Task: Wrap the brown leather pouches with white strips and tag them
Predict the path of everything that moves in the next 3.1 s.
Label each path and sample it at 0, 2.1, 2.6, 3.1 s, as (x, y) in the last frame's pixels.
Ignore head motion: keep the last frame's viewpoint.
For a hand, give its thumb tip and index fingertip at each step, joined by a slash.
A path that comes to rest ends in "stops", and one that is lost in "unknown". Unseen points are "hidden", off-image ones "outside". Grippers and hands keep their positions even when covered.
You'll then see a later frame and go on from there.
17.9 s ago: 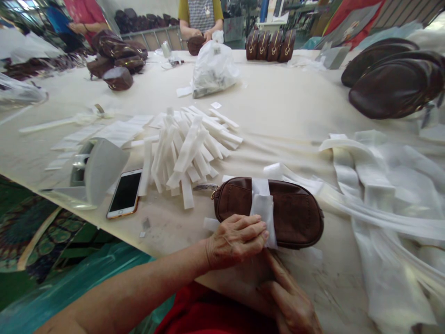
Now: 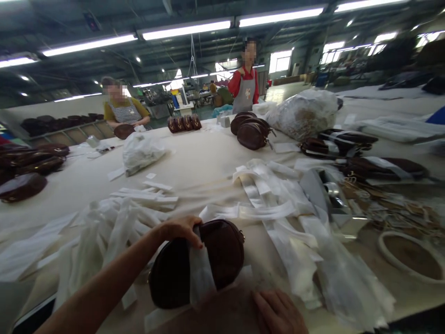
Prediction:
brown leather pouch: (197, 263) hidden hidden (245, 267)
white wrapping strip: (200, 271) hidden hidden (245, 268)
brown paper hang tag with string: hidden (375, 192) (393, 179) (354, 190)
right hand: (264, 306)/(251, 295) (383, 171)/(382, 173) (425, 147)/(412, 154) (435, 154)/(413, 176)

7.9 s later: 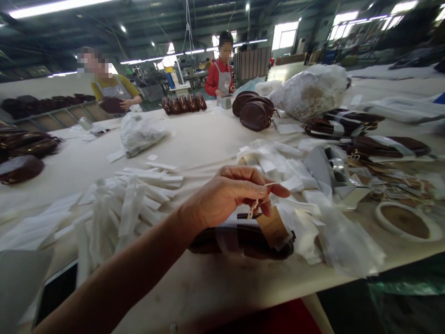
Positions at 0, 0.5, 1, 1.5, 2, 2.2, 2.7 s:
brown paper hang tag with string: (273, 227) (273, 231) (271, 230) (253, 217) (202, 253) (219, 241) (194, 226)
left hand: (269, 194)/(263, 199) (273, 198)/(264, 203) (271, 194)/(262, 198) (240, 206)/(243, 193) (200, 186)/(194, 178) (171, 201)/(175, 192) (181, 245)/(183, 223)

